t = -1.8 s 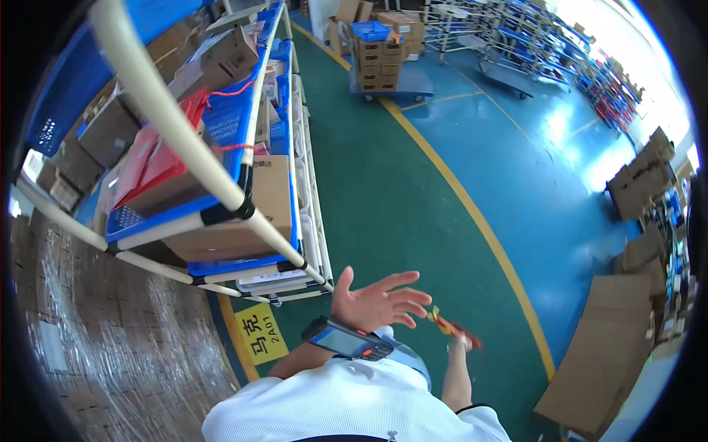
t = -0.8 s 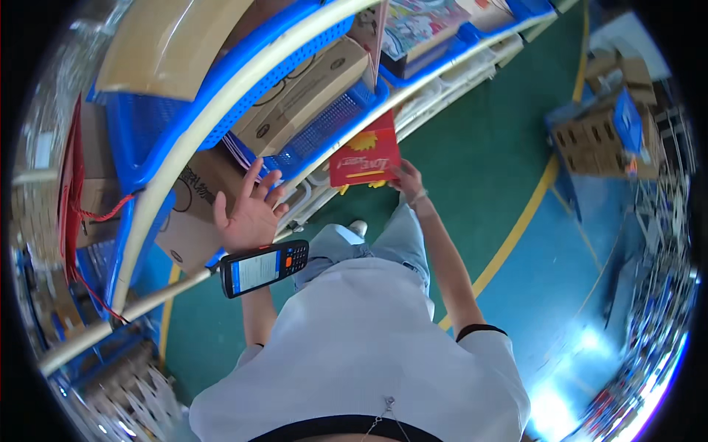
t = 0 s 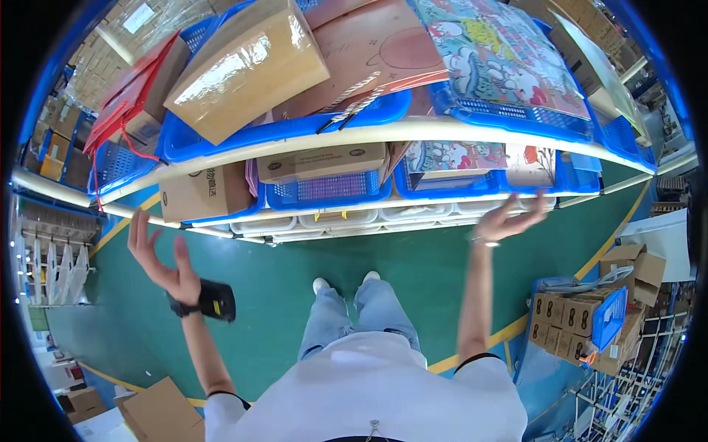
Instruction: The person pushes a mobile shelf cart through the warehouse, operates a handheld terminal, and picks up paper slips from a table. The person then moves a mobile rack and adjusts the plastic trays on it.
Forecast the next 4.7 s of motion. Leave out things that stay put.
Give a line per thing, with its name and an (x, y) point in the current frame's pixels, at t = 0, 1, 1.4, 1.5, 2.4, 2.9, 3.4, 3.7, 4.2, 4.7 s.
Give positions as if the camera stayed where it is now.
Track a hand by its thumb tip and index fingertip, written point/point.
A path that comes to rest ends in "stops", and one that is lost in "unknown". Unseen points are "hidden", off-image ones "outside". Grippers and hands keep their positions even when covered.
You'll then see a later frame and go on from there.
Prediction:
mobile shelf cart with blue and white trays: (376, 138) (408, 138) (295, 153) (318, 150) (352, 158) (482, 109) (505, 112) (487, 125) (492, 123) (473, 124)
black handheld terminal: (210, 301) (196, 196) (163, 254) (189, 260) (196, 238) hidden hidden hidden hidden (150, 165)
left hand: (179, 236)/(145, 210) (190, 133)/(176, 101) (166, 184)/(133, 164) (177, 201)/(143, 181) (221, 188)/(178, 166) (176, 123)/(151, 133) unknown
right hand: (511, 197)/(526, 194) (480, 110)/(522, 88) (453, 91)/(485, 62) (480, 106)/(504, 79) (505, 198)/(541, 190) (462, 189)/(515, 192) (449, 147)/(512, 140) (461, 192)/(531, 198) (539, 221)/(547, 251) (466, 202)/(530, 225)

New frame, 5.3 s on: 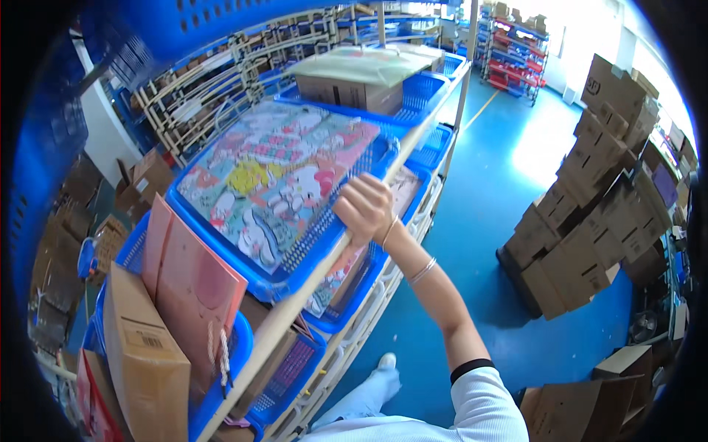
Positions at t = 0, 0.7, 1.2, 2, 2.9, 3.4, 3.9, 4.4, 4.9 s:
mobile shelf cart with blue and white trays: (282, 221) (308, 202) (356, 172) (323, 162) (320, 275) (448, 318) stops
black handheld terminal: hidden hidden hidden hidden outside outside (571, 359) (589, 285) (614, 236)
right hand: (320, 227)/(341, 210) (325, 268)/(346, 218) (323, 235)/(344, 186) (330, 224)/(339, 178) (449, 317)/(468, 292) (508, 386)/(471, 389) (598, 351)/(565, 356) (613, 288)/(587, 287) (628, 244)/(617, 231)

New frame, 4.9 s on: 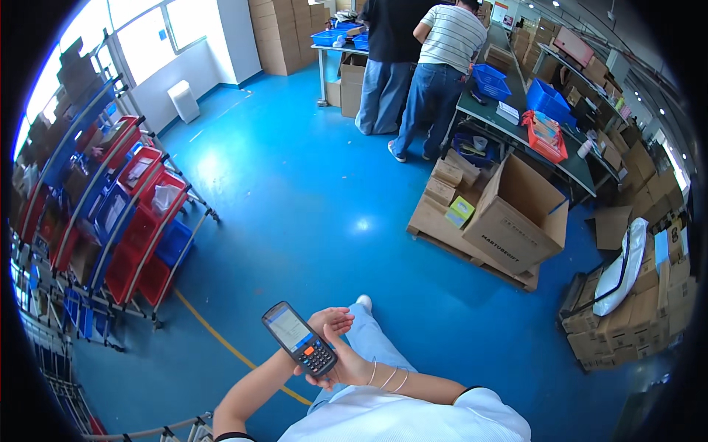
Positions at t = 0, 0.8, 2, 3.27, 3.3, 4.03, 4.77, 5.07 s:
black handheld terminal: (300, 339) (352, 170) (344, 51) (334, 41) stops
left hand: (341, 309)/(348, 312) (353, 163)/(364, 170) (333, 48)/(343, 52) (325, 39)/(334, 42) stops
right hand: (329, 334)/(295, 357) (336, 183)/(351, 173) (353, 41)/(348, 45) (344, 33)/(340, 35) stops

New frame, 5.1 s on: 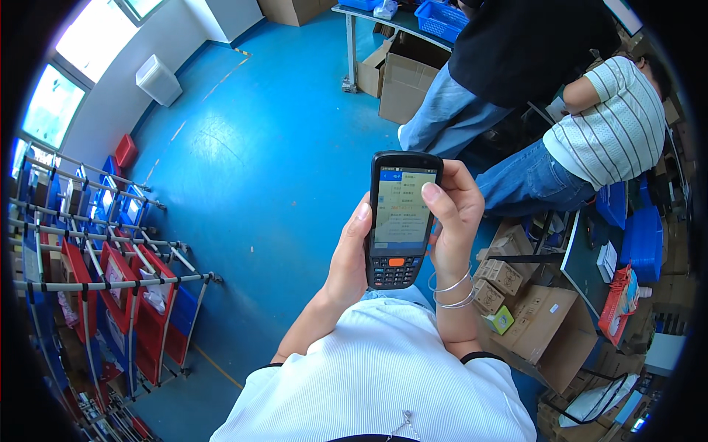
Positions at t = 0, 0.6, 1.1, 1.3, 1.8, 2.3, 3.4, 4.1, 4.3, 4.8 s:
black handheld terminal: (402, 220) (398, 225) (399, 227) (397, 229) (396, 228) (391, 231) (389, 236) (384, 238) (387, 240) (363, 246)
left hand: (366, 208)/(392, 183) (364, 214)/(393, 186) (362, 217)/(391, 189) (360, 218)/(392, 191) (358, 220)/(384, 191) (353, 223)/(381, 193) (351, 228)/(383, 198) (346, 231)/(376, 201) unknown

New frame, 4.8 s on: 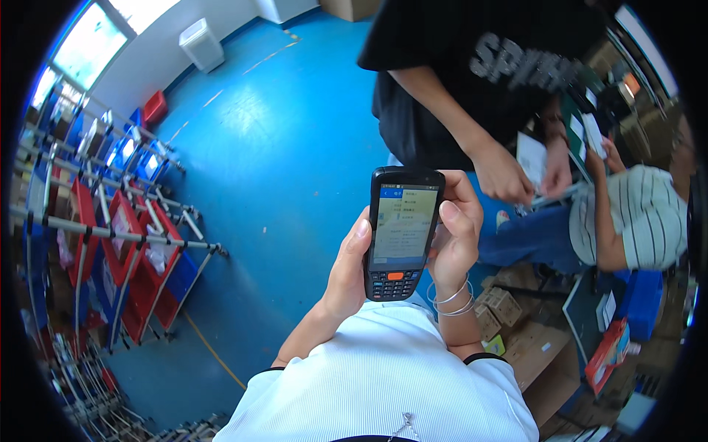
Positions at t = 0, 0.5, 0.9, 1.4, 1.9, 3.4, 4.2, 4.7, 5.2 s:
black handheld terminal: (402, 233) (237, 157) (288, 65) (401, 5) outside (473, 2) stops
left hand: (363, 224)/(391, 198) (211, 163)/(239, 143) (264, 67)/(289, 61) outside/(405, 6) outside outside/(480, 8) stops
right hand: (439, 204)/(425, 181) (250, 120)/(245, 116) (305, 46)/(303, 41) outside outside (493, 2)/(497, 4) stops

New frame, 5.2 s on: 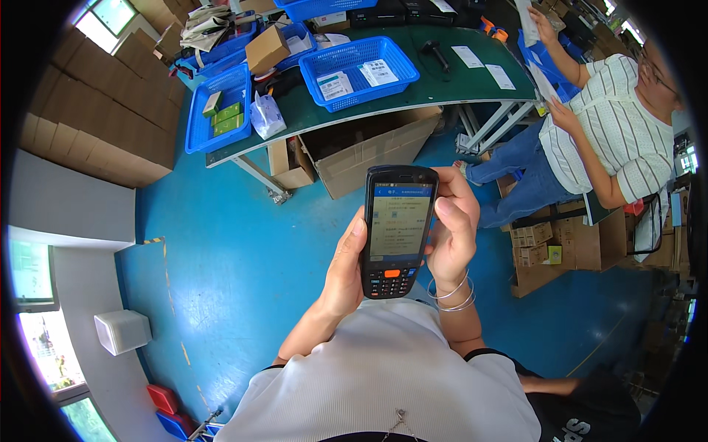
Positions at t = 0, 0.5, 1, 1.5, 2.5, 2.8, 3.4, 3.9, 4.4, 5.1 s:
black handheld terminal: (397, 232) (396, 229) (397, 227) (394, 227) (382, 223) (383, 222) (305, 209) (281, 141) (284, 81) (280, 66)
left hand: (359, 222)/(385, 198) (361, 219)/(390, 196) (360, 217)/(386, 194) (359, 219)/(387, 196) (346, 214)/(381, 193) (344, 211)/(373, 190) (286, 204)/(309, 186) (266, 139)/(281, 133) (273, 81)/(293, 69) (270, 56)/(315, 53)
right hand: (433, 205)/(425, 179) (430, 202)/(422, 176) (432, 200)/(422, 174) (427, 198)/(421, 174) (412, 247)/(399, 198) (414, 245)/(399, 194) (383, 186)/(367, 175) (358, 89)/(361, 86) (385, 97)/(397, 90) (385, 89)/(399, 77)

